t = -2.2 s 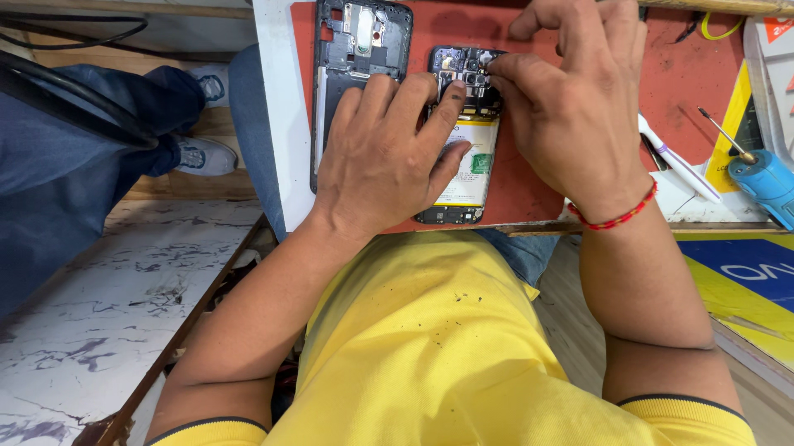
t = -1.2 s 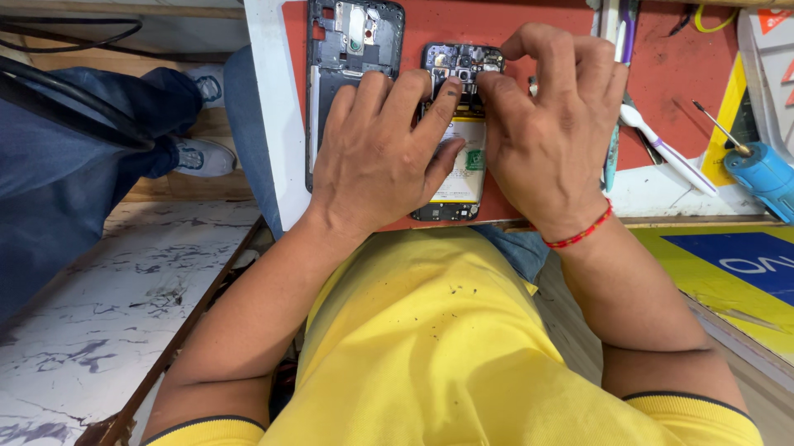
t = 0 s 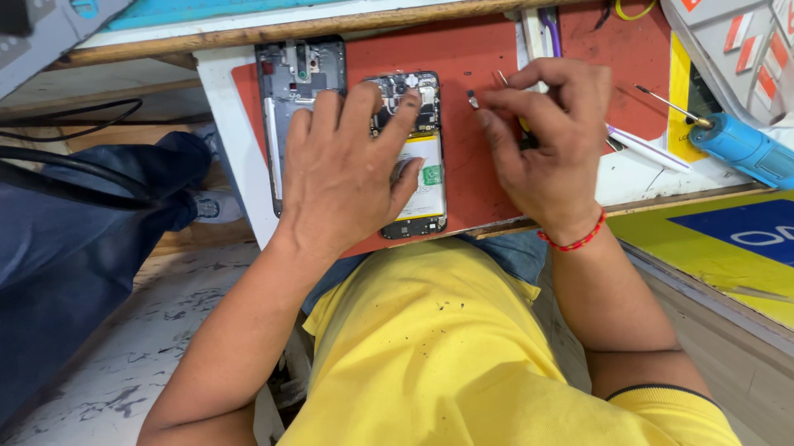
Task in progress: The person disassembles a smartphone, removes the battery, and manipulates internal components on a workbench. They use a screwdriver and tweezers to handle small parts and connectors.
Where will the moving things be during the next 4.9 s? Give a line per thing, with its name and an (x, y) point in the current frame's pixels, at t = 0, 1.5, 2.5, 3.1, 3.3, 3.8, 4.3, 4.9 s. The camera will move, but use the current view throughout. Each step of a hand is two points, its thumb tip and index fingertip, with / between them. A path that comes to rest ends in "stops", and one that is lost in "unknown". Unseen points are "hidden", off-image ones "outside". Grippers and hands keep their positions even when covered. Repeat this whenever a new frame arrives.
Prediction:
right hand: (486, 111)/(488, 102) (453, 121)/(434, 106) (437, 122)/(416, 107) (445, 136)/(423, 116) (443, 136)/(419, 112) (452, 119)/(423, 110) (448, 129)/(424, 115) (444, 131)/(417, 113)

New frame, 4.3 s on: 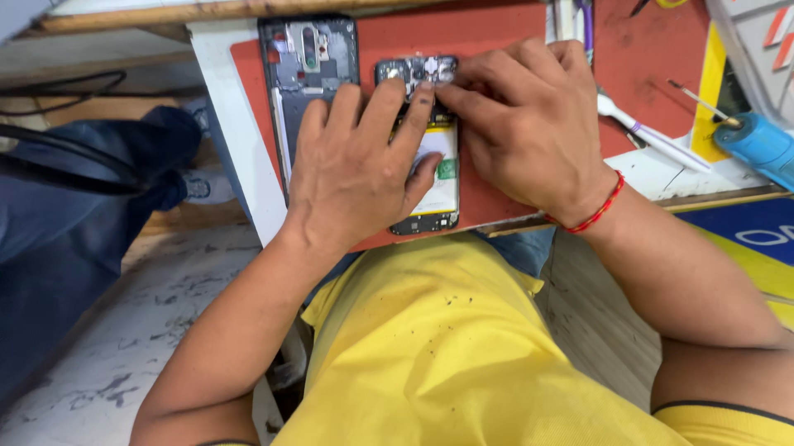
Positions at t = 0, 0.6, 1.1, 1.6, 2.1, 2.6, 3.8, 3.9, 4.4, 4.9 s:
left hand: (432, 153)/(425, 88) (431, 155)/(425, 86) (431, 153)/(423, 86) (429, 155)/(423, 87) (430, 153)/(420, 84) (430, 154)/(418, 91) (425, 157)/(414, 93) (426, 156)/(413, 94) stops

